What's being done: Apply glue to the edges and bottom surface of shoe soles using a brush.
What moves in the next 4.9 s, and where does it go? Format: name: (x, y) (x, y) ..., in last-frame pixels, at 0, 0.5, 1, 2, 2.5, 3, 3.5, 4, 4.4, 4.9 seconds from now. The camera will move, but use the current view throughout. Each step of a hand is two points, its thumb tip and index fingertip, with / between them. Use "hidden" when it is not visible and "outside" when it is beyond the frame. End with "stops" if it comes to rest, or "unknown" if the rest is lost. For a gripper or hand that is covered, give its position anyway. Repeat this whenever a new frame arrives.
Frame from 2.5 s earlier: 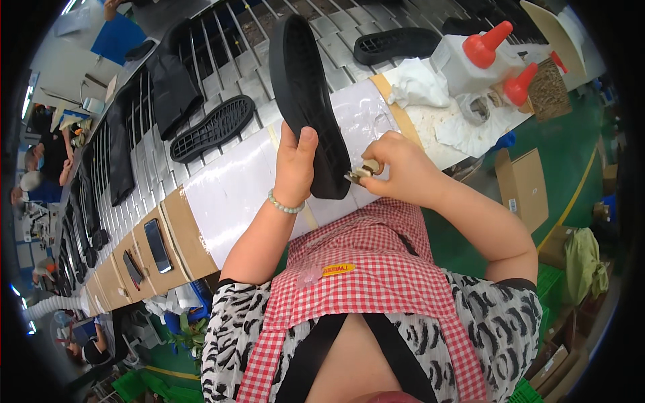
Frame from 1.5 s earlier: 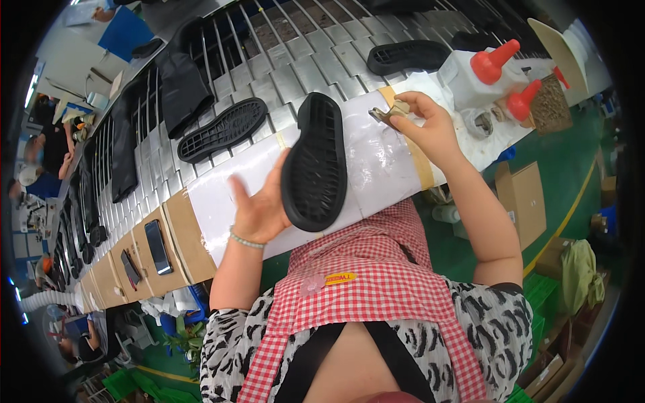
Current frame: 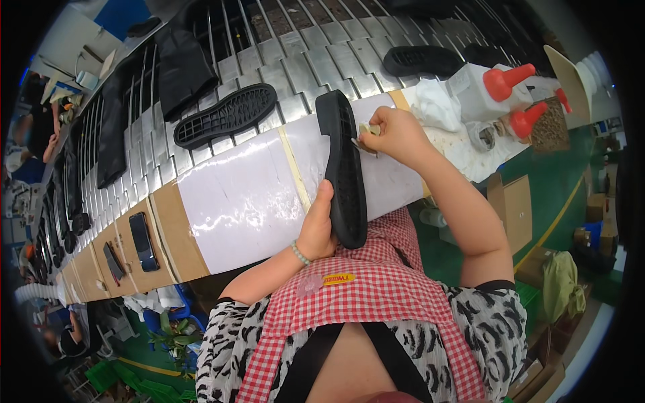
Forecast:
black rubber shoe sole: (344, 169) (331, 151) (344, 142) (145, 168) (143, 173) (141, 164) (135, 177) stops
small glue brush: (367, 137) (362, 165) (352, 202) (345, 172) (353, 175) (366, 180) (362, 178) (357, 170) (345, 166) (334, 175)
left hand: (323, 180)/(352, 176) (315, 170)/(336, 155) (307, 159)/(353, 156) (146, 175)/(151, 161) (142, 174)/(139, 176) (142, 167)/(136, 178) (141, 170)/(140, 179) (211, 150)/(200, 147) (208, 150)/(203, 155) (205, 153)/(201, 159)
right hand: (363, 136)/(378, 128) (360, 173)/(371, 159) (362, 209)/(355, 185) (352, 175)/(347, 163) (359, 174)/(354, 163) (371, 180)/(365, 168) (372, 180)/(366, 167) (365, 173)/(357, 155) (354, 172)/(350, 154) (341, 185)/(337, 161)

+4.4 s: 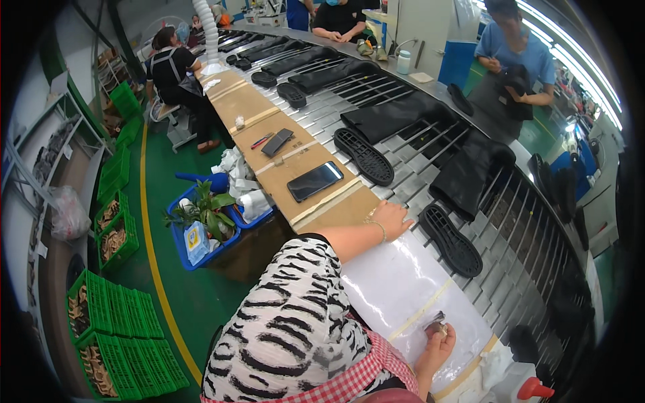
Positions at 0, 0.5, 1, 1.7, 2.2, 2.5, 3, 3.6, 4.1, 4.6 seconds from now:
small glue brush: (438, 324) (427, 321) (419, 306) (420, 315) (417, 319) (416, 318) (417, 315) stops
left hand: (410, 221)/(402, 217) (404, 218)/(395, 215) (397, 206)/(391, 204) (391, 205)/(385, 204) (391, 207)/(385, 207) (392, 207)/(386, 207) (390, 204)/(384, 205) (386, 197)/(379, 195) (386, 196)/(380, 194) (383, 197)/(375, 196)
right hand: (438, 332)/(446, 323) (423, 328)/(436, 318) (417, 314)/(428, 303) (416, 322)/(427, 314) (414, 326)/(425, 317) (413, 325)/(425, 316) (411, 323)/(424, 315) (411, 317)/(423, 308) stops

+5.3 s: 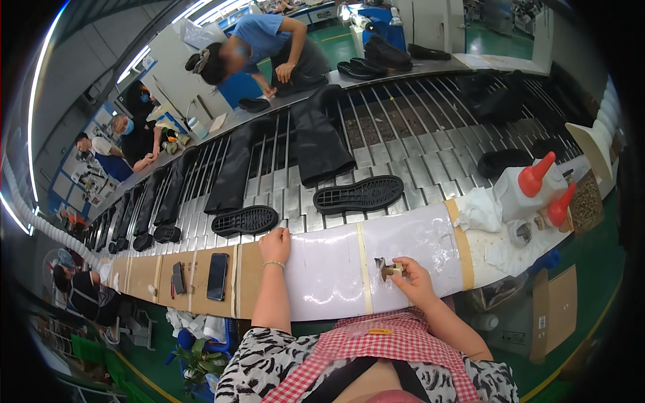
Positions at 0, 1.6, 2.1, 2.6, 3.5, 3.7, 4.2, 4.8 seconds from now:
small glue brush: (389, 268) (382, 270) (380, 271) (377, 271) (372, 272) (371, 272) stops
left hand: (287, 229)/(284, 233) (282, 230)/(280, 234) (280, 230)/(279, 233) (278, 231)/(277, 233) (276, 231)/(275, 235) stops
right hand: (393, 277)/(393, 261) (385, 278)/(387, 261) (382, 279)/(384, 262) (380, 279)/(382, 262) (375, 280)/(377, 263) (374, 280)/(376, 264) (371, 281)/(373, 264) (369, 281)/(371, 265)

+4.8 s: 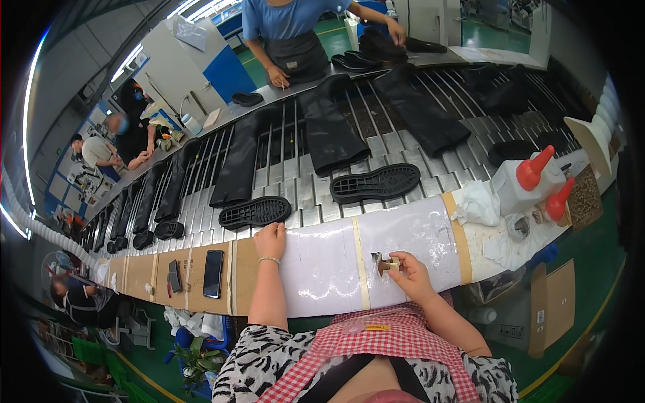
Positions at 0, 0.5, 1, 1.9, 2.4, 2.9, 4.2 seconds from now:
stacked pair of black soles: hidden (243, 88) (243, 88) (243, 88) (256, 110) (260, 142) (181, 290)
left hand: (281, 224)/(280, 228) (280, 224)/(278, 228) (248, 166)/(255, 165) (240, 139)/(255, 139) (223, 122)/(242, 130) (235, 169)/(238, 164) (181, 318)/(185, 314)

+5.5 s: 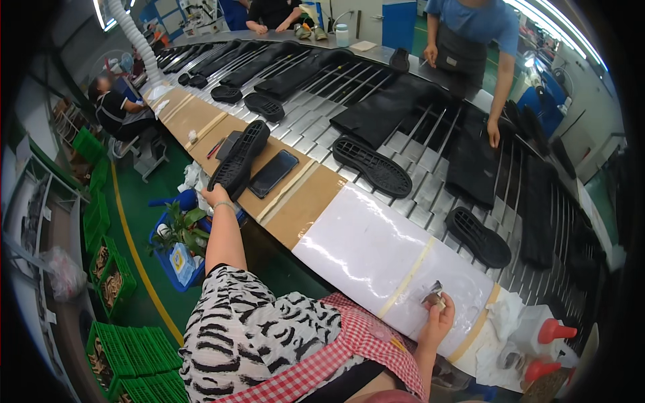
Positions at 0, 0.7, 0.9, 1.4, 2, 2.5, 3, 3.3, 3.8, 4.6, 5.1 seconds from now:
small glue brush: (435, 296) (435, 294) (435, 294) (432, 293) (431, 291) (429, 291) (428, 289) (429, 290) (430, 270) (419, 278) (428, 272)
black rubber shoe sole: (264, 106) (264, 106) (264, 106) (264, 106) (264, 106) (264, 106) (264, 106) (264, 106) (264, 106) (267, 109) (284, 113)
left hand: (213, 182)/(205, 187) (325, 170)/(317, 146) (360, 189)/(355, 166) (364, 193)/(360, 183) (362, 193)/(359, 182) (360, 192)/(357, 181) (358, 191)/(355, 181) (360, 191)/(356, 181) (360, 189)/(358, 179) (274, 112)/(265, 117) (298, 116)/(295, 119)
right hand: (434, 304)/(442, 293) (436, 303)/(442, 290) (436, 302)/(443, 290) (434, 301)/(441, 289) (432, 300)/(439, 288) (430, 300)/(438, 288) (429, 298)/(436, 287) (431, 296)/(437, 285) (433, 275)/(438, 264) (423, 280)/(428, 273) (432, 272)/(436, 267)

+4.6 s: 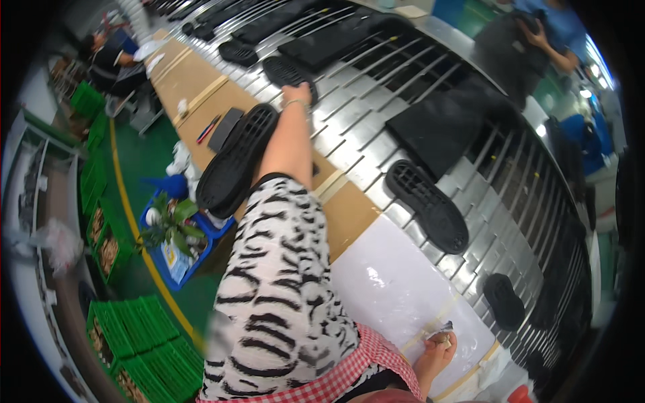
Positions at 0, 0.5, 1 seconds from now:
black rubber shoe sole: (289, 79) (309, 91) (365, 178)
left hand: (299, 84)/(285, 88) (332, 96)/(326, 97) (400, 167)/(407, 154)
right hand: (443, 342)/(450, 330) (454, 333)/(458, 322) (451, 334)/(456, 318)

